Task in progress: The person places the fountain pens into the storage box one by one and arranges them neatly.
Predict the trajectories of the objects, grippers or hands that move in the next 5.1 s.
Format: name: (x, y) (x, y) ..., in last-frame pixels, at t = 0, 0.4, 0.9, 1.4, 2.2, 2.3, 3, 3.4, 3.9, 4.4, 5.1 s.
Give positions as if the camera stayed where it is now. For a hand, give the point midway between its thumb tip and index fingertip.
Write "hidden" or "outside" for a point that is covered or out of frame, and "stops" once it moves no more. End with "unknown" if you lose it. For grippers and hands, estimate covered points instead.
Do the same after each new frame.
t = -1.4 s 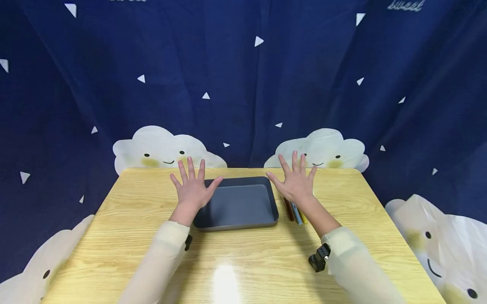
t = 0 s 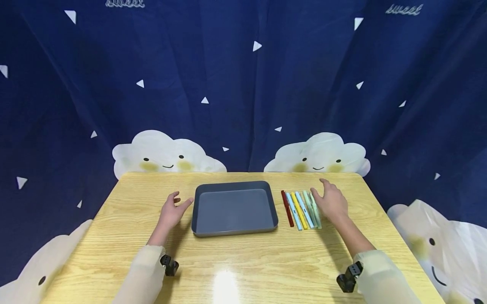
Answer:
mint green fountain pen: (316, 210) (316, 210) (316, 210) (316, 211) (316, 210) (315, 210) (316, 211) (319, 209) (320, 207) (318, 203) (315, 200)
left hand: (186, 195) (192, 199) (198, 203) stops
right hand: (319, 184) (321, 191) (320, 200) (317, 202) (316, 204) (316, 204) (316, 207) (318, 205) (320, 202) (318, 200) (314, 198)

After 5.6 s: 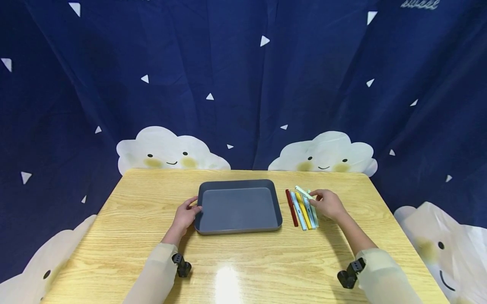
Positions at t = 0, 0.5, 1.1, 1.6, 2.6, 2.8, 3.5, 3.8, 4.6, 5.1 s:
mint green fountain pen: (314, 199) (304, 200) (295, 201) (290, 203) (277, 207) (275, 208) (263, 210) (258, 213) (249, 219) (247, 221)
right hand: (311, 197) (301, 198) (293, 201) (287, 203) (274, 206) (271, 207) (260, 211) (255, 214) (246, 220) (245, 222)

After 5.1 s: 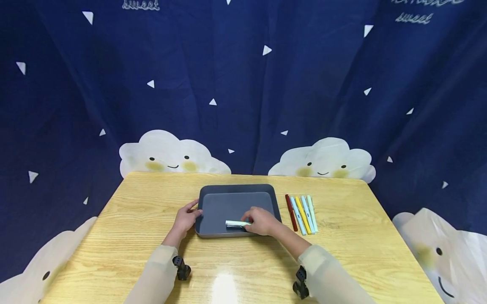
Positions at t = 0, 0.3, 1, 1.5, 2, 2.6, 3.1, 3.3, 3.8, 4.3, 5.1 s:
right hand: (245, 225) (244, 225) (242, 226) (241, 227) (240, 228) (240, 227) (240, 228) (240, 228) (242, 222) (249, 214) (272, 200)

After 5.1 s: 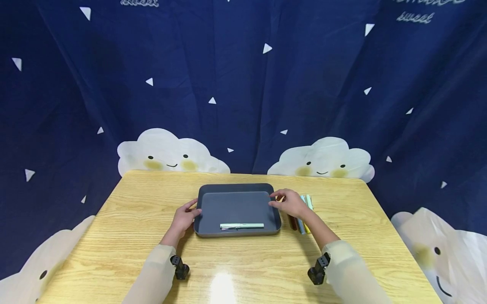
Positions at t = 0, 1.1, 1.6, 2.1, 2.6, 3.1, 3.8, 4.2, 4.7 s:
right hand: (272, 200) (301, 194) (313, 195) (316, 201) (315, 205) stops

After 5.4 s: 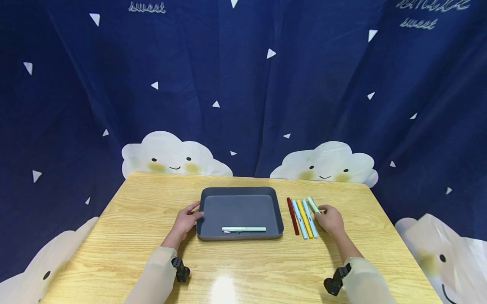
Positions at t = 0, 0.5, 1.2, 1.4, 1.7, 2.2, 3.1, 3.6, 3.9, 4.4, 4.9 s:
mint green fountain pen: (319, 215) (318, 213) (310, 210) (308, 209) (305, 209) (303, 209) (293, 209) (289, 209) (286, 209) (284, 210) (281, 210)
right hand: (320, 211) (318, 210) (308, 207) (305, 206) (301, 206) (298, 206) (289, 207) (285, 207) (282, 207) (280, 209) (277, 209)

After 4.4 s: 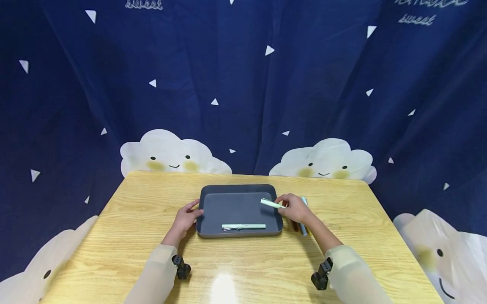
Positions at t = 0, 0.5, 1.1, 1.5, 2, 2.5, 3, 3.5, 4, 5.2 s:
mint green fountain pen: (283, 208) (280, 207) (278, 207) (274, 208) (268, 209) (264, 212) (259, 213) (256, 213) (252, 216) (247, 219)
right hand: (279, 206) (276, 206) (275, 206) (270, 207) (264, 209) (260, 211) (255, 213) (252, 213) (248, 216) (244, 218)

